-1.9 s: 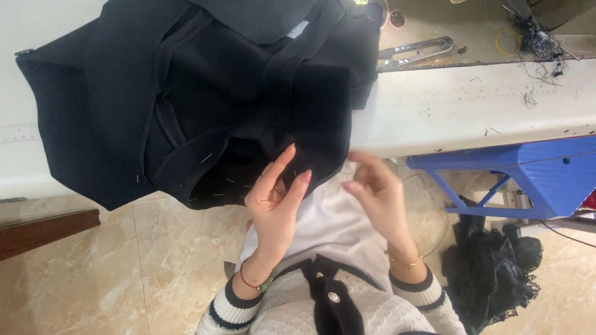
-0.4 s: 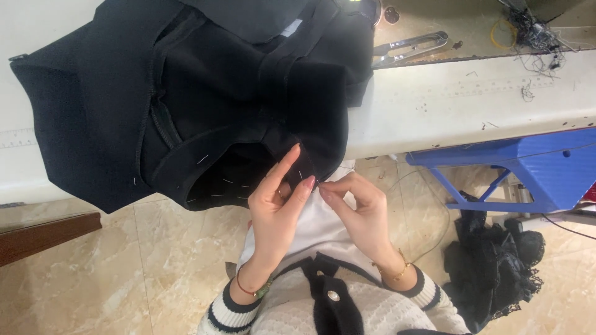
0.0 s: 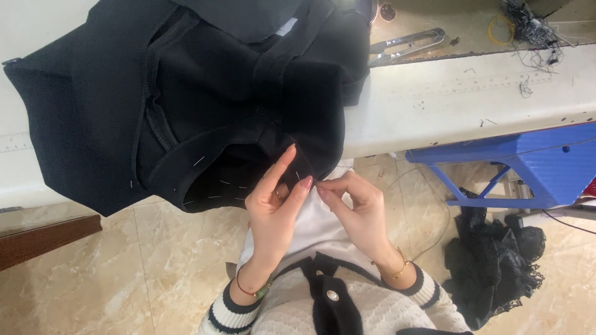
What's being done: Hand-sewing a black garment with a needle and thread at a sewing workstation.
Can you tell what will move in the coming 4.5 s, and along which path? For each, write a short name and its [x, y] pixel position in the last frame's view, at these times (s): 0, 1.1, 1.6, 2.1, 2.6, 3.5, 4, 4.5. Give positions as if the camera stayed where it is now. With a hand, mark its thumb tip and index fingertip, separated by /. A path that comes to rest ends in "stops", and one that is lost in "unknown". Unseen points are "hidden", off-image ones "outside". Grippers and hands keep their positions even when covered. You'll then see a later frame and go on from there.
sewing needle with black thread: [315, 184] hidden [479, 150] [329, 177] [455, 152] [319, 179] [313, 181] [313, 183]
left hand: [310, 184]/[295, 151] [299, 179]/[280, 149] [297, 174]/[281, 149] [301, 178]/[292, 157] [300, 181]/[289, 155] [305, 186]/[287, 151] [304, 185]/[284, 151] [303, 184]/[284, 148]
right hand: [320, 191]/[319, 184] [451, 161]/[445, 159] [510, 150]/[510, 156] [334, 180]/[334, 174] [464, 152]/[458, 150] [325, 182]/[324, 179] [320, 188]/[318, 181] [321, 188]/[318, 182]

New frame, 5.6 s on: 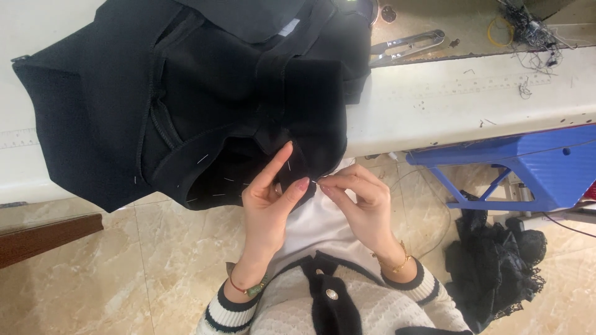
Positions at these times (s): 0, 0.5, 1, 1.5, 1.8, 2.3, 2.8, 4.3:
sewing needle with black thread: [315, 181] [317, 181] [407, 156] [526, 148] [382, 158] [333, 190] hidden [315, 192]
right hand: [322, 186]/[319, 180] [323, 184]/[324, 172] [436, 154]/[438, 152] [563, 156]/[559, 158] [396, 162]/[391, 155] [334, 191]/[335, 190] [328, 219]/[320, 217] [323, 191]/[333, 184]

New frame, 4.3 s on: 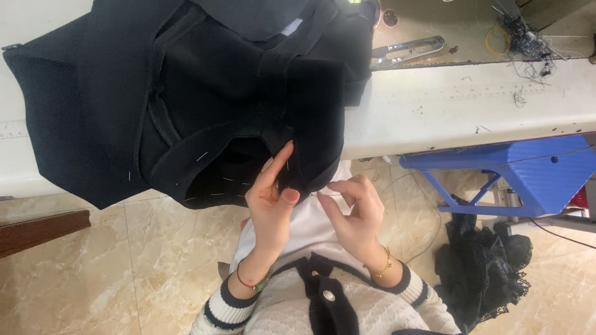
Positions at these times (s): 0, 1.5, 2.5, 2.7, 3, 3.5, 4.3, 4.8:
black garment: [198, 97] [220, 98] [227, 80] [226, 81] [228, 81] [225, 83] [221, 84] [216, 82]
sewing needle with black thread: [315, 193] [342, 181] [341, 159] [348, 162] [366, 170] [336, 182] [375, 175] [335, 166]
left hand: [302, 189]/[289, 146] [319, 155]/[307, 128] [330, 159]/[317, 125] [327, 155]/[311, 122] [332, 155]/[314, 121] [329, 154]/[310, 119] [326, 155]/[307, 121] [327, 159]/[308, 124]
right hand: [323, 192]/[333, 186] [355, 170]/[351, 172] [344, 159]/[345, 152] [355, 158]/[356, 153] [379, 163]/[383, 155] [334, 183]/[336, 179] [370, 178]/[381, 167] [340, 158]/[341, 158]

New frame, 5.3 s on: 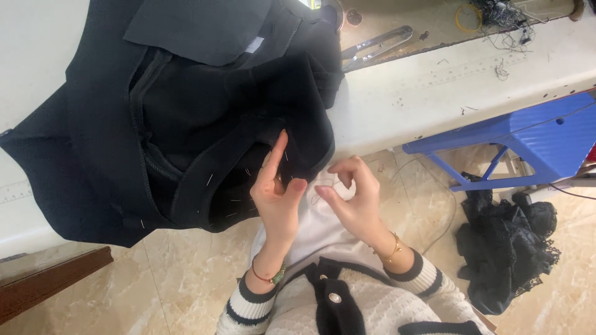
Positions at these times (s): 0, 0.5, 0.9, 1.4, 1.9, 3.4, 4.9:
black garment: [190, 114] [190, 114] [189, 115] [188, 115] [182, 124] [206, 110] [161, 80]
sewing needle with black thread: [325, 182] [325, 191] [336, 186] [308, 176] [319, 180] [331, 180] [310, 143]
left hand: [307, 174]/[281, 136] [298, 176]/[280, 139] [282, 174]/[281, 139] [285, 173]/[280, 137] [264, 180]/[279, 137] [318, 191]/[316, 182] [297, 154]/[298, 149]
right hand: [317, 186]/[329, 172] [329, 187]/[328, 187] [337, 184]/[343, 170] [312, 173]/[309, 170] [328, 169]/[326, 165] [338, 167]/[333, 163] [318, 130]/[311, 124]

